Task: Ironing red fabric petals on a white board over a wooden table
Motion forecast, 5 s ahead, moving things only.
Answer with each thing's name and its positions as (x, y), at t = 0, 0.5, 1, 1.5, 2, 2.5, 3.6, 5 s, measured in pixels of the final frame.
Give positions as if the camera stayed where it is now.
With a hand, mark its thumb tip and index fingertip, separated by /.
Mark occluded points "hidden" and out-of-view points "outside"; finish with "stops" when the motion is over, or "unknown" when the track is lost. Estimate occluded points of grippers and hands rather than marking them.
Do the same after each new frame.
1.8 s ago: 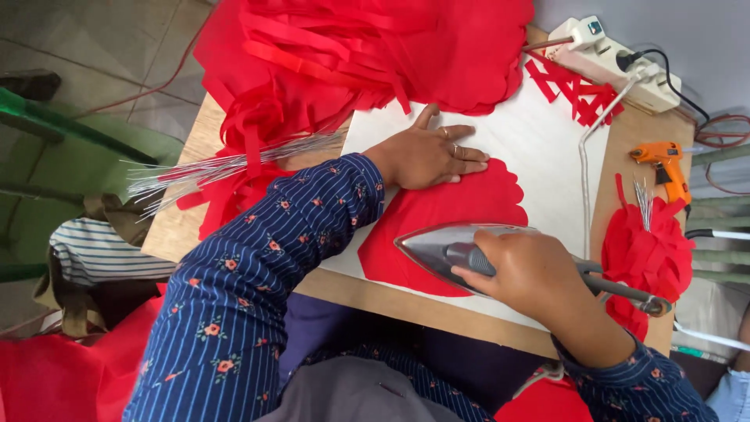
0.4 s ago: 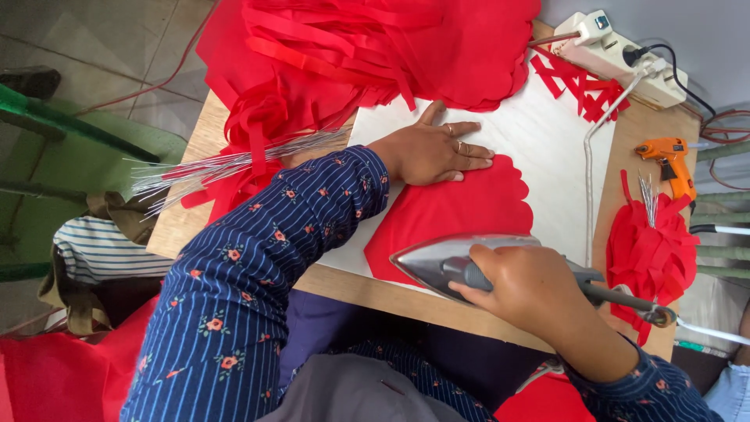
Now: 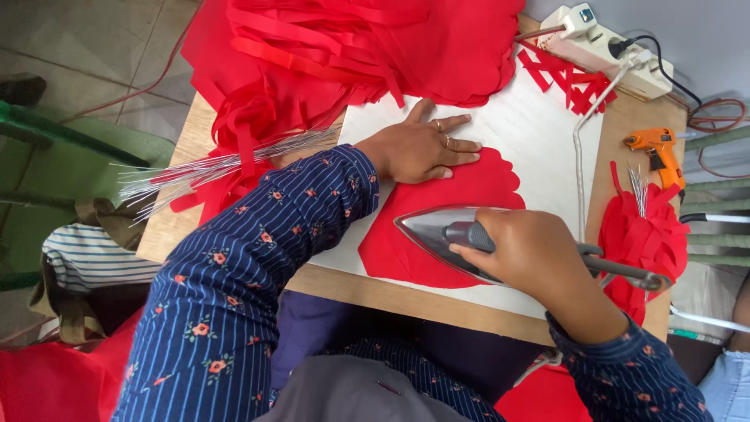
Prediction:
grey clothes iron: (469, 240) (458, 252) (468, 240) (486, 289) (508, 257) (478, 224) (541, 265) (537, 274)
red fabric petal: (439, 202) (439, 202) (439, 202) (439, 202) (417, 230) (412, 197) (431, 204) (430, 192)
left hand: (451, 173)/(476, 159) (450, 174)/(477, 158) (453, 170)/(477, 157) (451, 174)/(477, 161) (432, 183)/(452, 172) (437, 171)/(463, 157) (435, 169)/(440, 142) (426, 148)/(428, 145)
right hand: (461, 251)/(481, 226) (447, 272)/(462, 240) (458, 251)/(481, 228) (478, 304)/(496, 272) (498, 268)/(526, 249) (465, 233)/(477, 207) (533, 280)/(563, 266) (534, 289)/(566, 278)

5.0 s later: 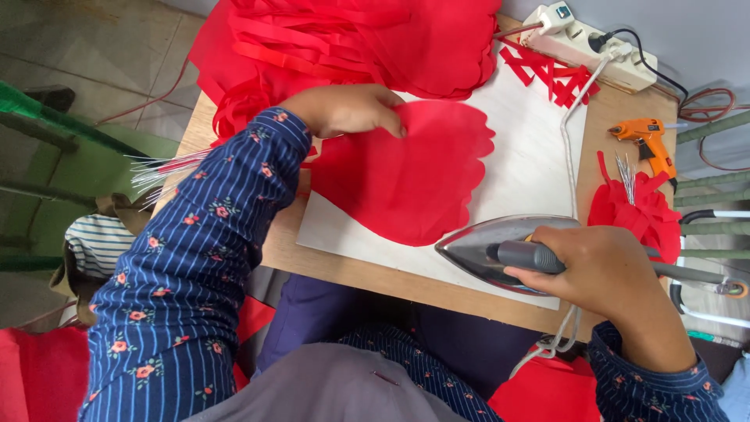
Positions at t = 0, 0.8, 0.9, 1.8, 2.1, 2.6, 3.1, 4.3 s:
grey clothes iron: (518, 254) (473, 214) (458, 201) (460, 229) (466, 221) (418, 187) (425, 206) (409, 194)
red fabric petal: (405, 171) (394, 175) (388, 171) stops
left hand: (405, 134)/(409, 134) (402, 139)/(421, 136) (402, 138)/(423, 134) (405, 139)/(433, 143) (376, 99)/(404, 96) (311, 208)/(334, 170) (320, 213)/(337, 180) (310, 214)/(303, 162)
right hand: (515, 269)/(546, 257) (461, 236)/(482, 205) (445, 221)/(462, 191) (454, 259)/(458, 228) (457, 235)/(457, 213) (409, 194)/(422, 173) (414, 214)/(428, 196) (402, 193)/(425, 181)

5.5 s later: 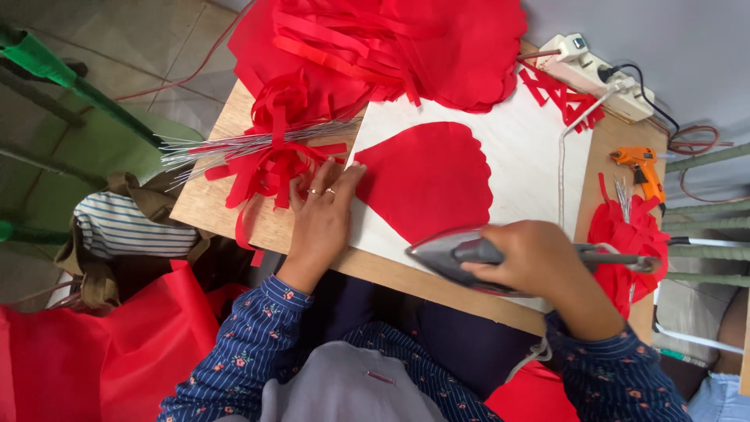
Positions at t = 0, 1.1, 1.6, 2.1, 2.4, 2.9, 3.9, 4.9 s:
grey clothes iron: (483, 258) (494, 174) (468, 195) (475, 183) (512, 188) (464, 201) (591, 202) (613, 242)
red fabric petal: (424, 182) (421, 185) (421, 192) (421, 192) (421, 192) (421, 192) (445, 196) (492, 217)
left hand: (341, 206)/(361, 172) (420, 273)/(426, 238) (422, 269)/(407, 224) (425, 269)/(402, 228) (424, 270)/(403, 228) (423, 272)/(415, 230) (371, 187)/(357, 164) (417, 156)/(418, 157)
right hand: (466, 272)/(490, 250) (485, 149)/(518, 145) (457, 175)/(491, 168) (467, 161)/(498, 156) (505, 162)/(537, 164) (455, 184)/(483, 178) (610, 202)/(628, 221) (630, 255)/(636, 268)

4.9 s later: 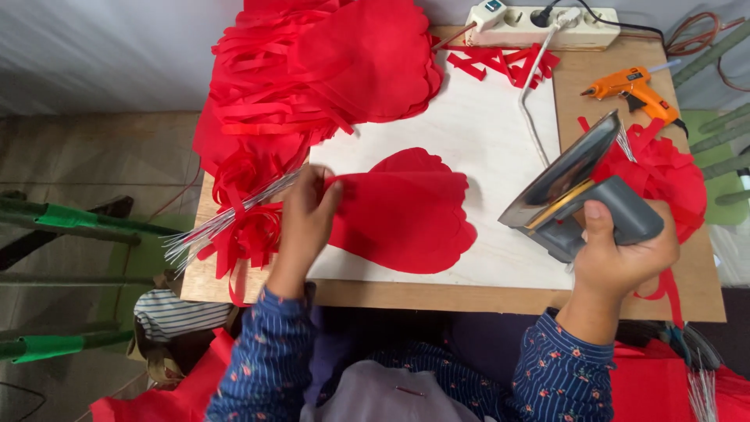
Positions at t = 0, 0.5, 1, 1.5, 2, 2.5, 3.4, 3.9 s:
grey clothes iron: (577, 193) (571, 193) (570, 197) (572, 188) (578, 192) (578, 198) (569, 188) (434, 198)
red fabric petal: (398, 220) (426, 124) (449, 86) (426, 222) (412, 186) (463, 117) (391, 216) (371, 220)
left hand: (336, 185)/(335, 186) (402, 39)/(406, 39) (448, 18)/(455, 26) (386, 243)/(395, 238) (376, 126)/(381, 128) (442, 44)/(440, 55) (335, 217)/(338, 202) (351, 232)/(336, 217)
right hand: (595, 202)/(618, 212) (591, 200)/(613, 210) (588, 200)/(611, 209) (593, 194)/(616, 202) (601, 199)/(617, 211) (601, 204)/(616, 216) (592, 192)/(612, 204) (424, 186)/(462, 176)

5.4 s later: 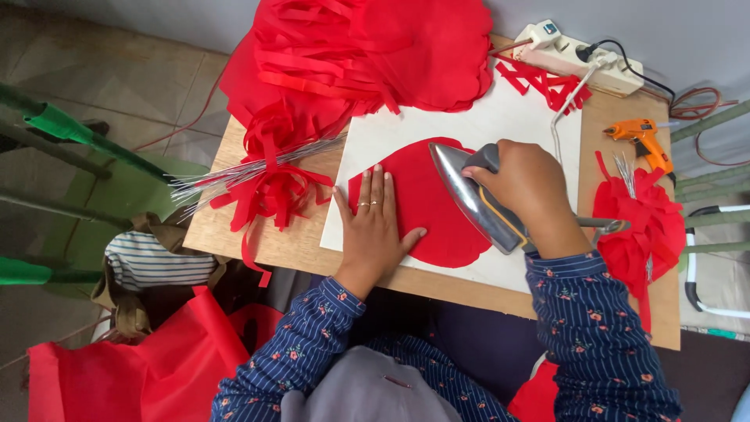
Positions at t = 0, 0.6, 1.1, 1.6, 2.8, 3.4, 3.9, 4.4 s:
grey clothes iron: (483, 192) (537, 188) (545, 194) (482, 219) (494, 232) (496, 250) (484, 233) (500, 266)
left hand: (427, 230)/(388, 177) (426, 227)/(388, 173) (426, 227)/(388, 174) (385, 163)/(412, 149) (419, 184)/(434, 163) stops
right hand: (473, 173)/(500, 166) (515, 163)/(557, 158) (525, 171)/(566, 170) (476, 237)/(488, 211) (485, 252)/(496, 219) (492, 271)/(501, 245) (475, 248)/(488, 219) (494, 292)/(497, 260)

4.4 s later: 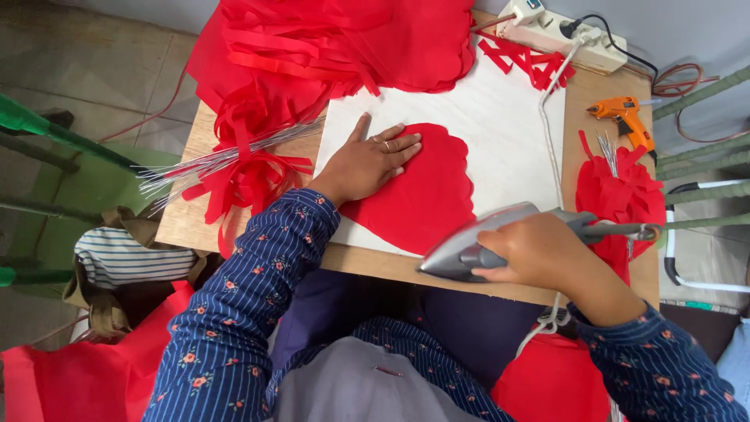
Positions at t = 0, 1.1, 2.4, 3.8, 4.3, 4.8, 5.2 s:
grey clothes iron: (486, 249) (501, 217) (497, 172) (449, 156) (456, 166) (463, 163) (517, 127)
left hand: (404, 167)/(419, 146) (434, 279)/(431, 223) (404, 234)/(408, 206) (413, 240)/(388, 191) unknown
right hand: (480, 274)/(483, 243) (491, 207)/(526, 196) (482, 159)/(524, 151) (435, 145)/(462, 130) (440, 149)/(471, 140) (448, 146)/(478, 137) (513, 106)/(541, 109)

